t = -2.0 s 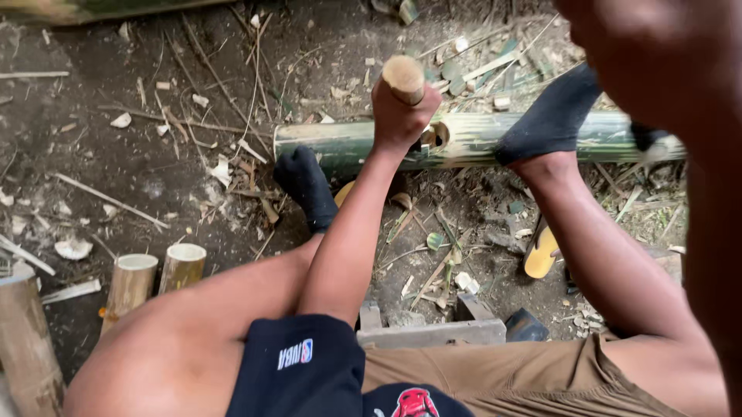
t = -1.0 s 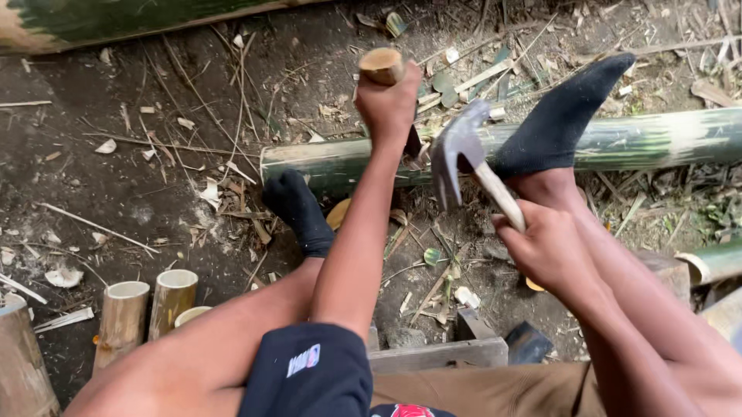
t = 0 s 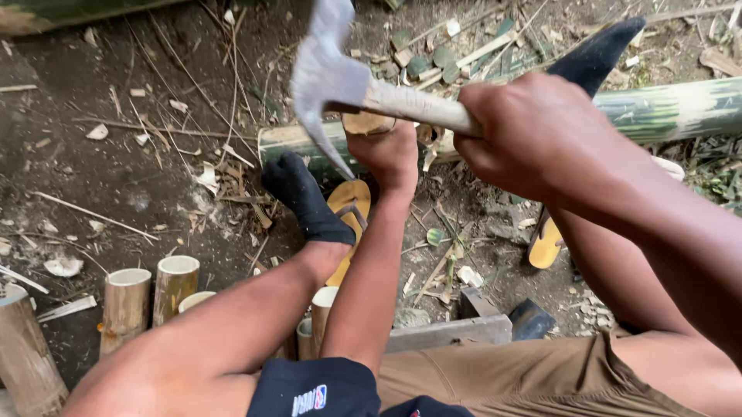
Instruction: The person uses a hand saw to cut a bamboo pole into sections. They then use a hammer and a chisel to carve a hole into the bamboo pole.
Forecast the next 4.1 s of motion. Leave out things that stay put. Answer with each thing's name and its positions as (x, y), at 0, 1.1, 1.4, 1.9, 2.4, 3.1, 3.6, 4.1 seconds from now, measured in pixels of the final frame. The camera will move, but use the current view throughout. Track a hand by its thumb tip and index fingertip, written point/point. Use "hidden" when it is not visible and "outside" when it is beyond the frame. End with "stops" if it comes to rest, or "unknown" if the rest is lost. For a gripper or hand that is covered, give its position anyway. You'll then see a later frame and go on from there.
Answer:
claw hammer with wooden handle: (412, 104) (505, 207) (514, 201) (446, 106) (430, 104) (455, 105) (518, 187) (492, 207)
chisel with wooden handle: (377, 130) (370, 100) (378, 103) (383, 114) (376, 117) (393, 111) (372, 81) (387, 100)
left hand: (399, 104)/(372, 95) (370, 71)/(368, 74) (384, 74)/(382, 74) (410, 95)/(411, 82) (416, 101)/(410, 89) (412, 105)/(411, 100) (388, 61)/(392, 63) (395, 85)/(391, 80)
right hand: (472, 134)/(488, 131) (498, 234)/(504, 245) (506, 228)/(510, 235) (494, 143)/(510, 156) (482, 135)/(493, 142) (484, 144)/(493, 141) (501, 212)/(506, 222) (481, 232)/(489, 245)

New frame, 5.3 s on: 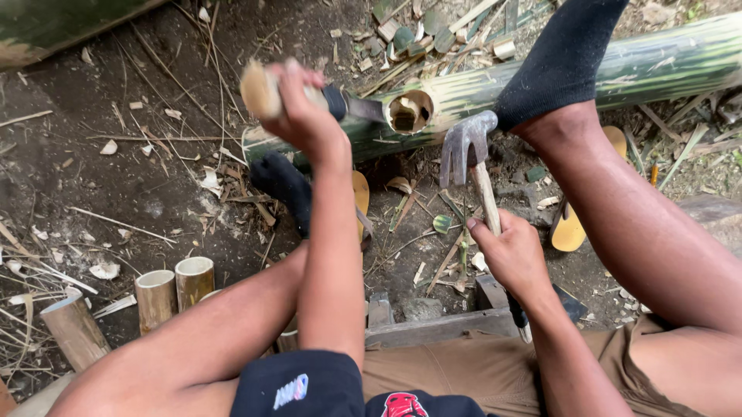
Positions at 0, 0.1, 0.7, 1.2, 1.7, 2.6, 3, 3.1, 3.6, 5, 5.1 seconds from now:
claw hammer with wooden handle: (486, 197) (487, 199) (453, 88) outside (471, 75) (546, 209) (638, 177) (644, 175) (626, 175) outside outside
chisel with wooden handle: (311, 101) (324, 131) (330, 95) (355, 103) (352, 94) (333, 62) (514, 93) (514, 90) (504, 73) (475, 77) (466, 74)
left hand: (298, 69)/(298, 72) (307, 91)/(304, 90) (335, 73)/(333, 68) (372, 78)/(366, 70) (382, 74)/(365, 61) (353, 8)/outside (558, 56)/(556, 43) (559, 48)/(567, 47) (546, 28)/(534, 18) (535, 53)/(484, 24) (520, 51)/(480, 28)
right hand: (473, 223)/(484, 240) (473, 224)/(486, 241) (472, 157)/(483, 172) (463, 113)/(474, 113) (512, 158)/(504, 165) (519, 229)/(532, 250) (570, 218)/(581, 248) (579, 217)/(591, 241) (568, 208)/(582, 239) (543, 55)/(557, 33) (537, 58)/(551, 36)

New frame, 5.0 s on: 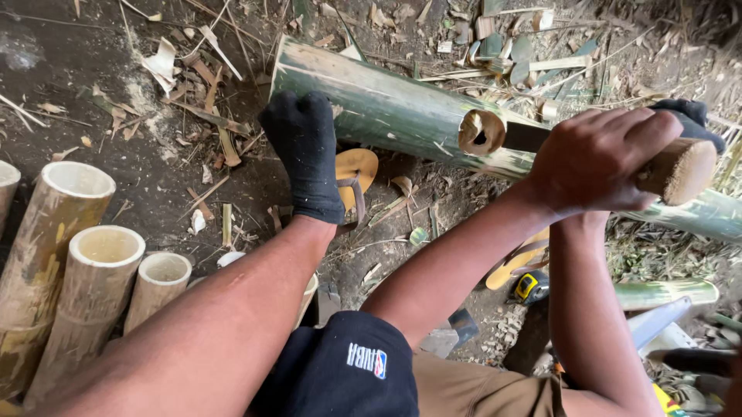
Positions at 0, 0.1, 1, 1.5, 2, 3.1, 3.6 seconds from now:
claw hammer with wooden handle: (701, 361) (702, 334) (722, 302) (649, 289) (700, 308) (680, 325) (666, 308)
chisel with wooden handle: (609, 154) (606, 148) (588, 146) (572, 145) (539, 153) (604, 174) (604, 181)
left hand: (681, 173)/(669, 123) (679, 167)/(664, 124) (657, 164)/(635, 122) (639, 142)/(622, 121) (607, 155)/(596, 136) (666, 175)/(657, 166) (666, 202)/(658, 174)
right hand: (597, 140)/(616, 129) (595, 140)/(614, 129) (583, 157)/(604, 150) (569, 173)/(584, 173) (658, 283)/(655, 320) (647, 293)/(635, 317) (635, 272)/(623, 302)

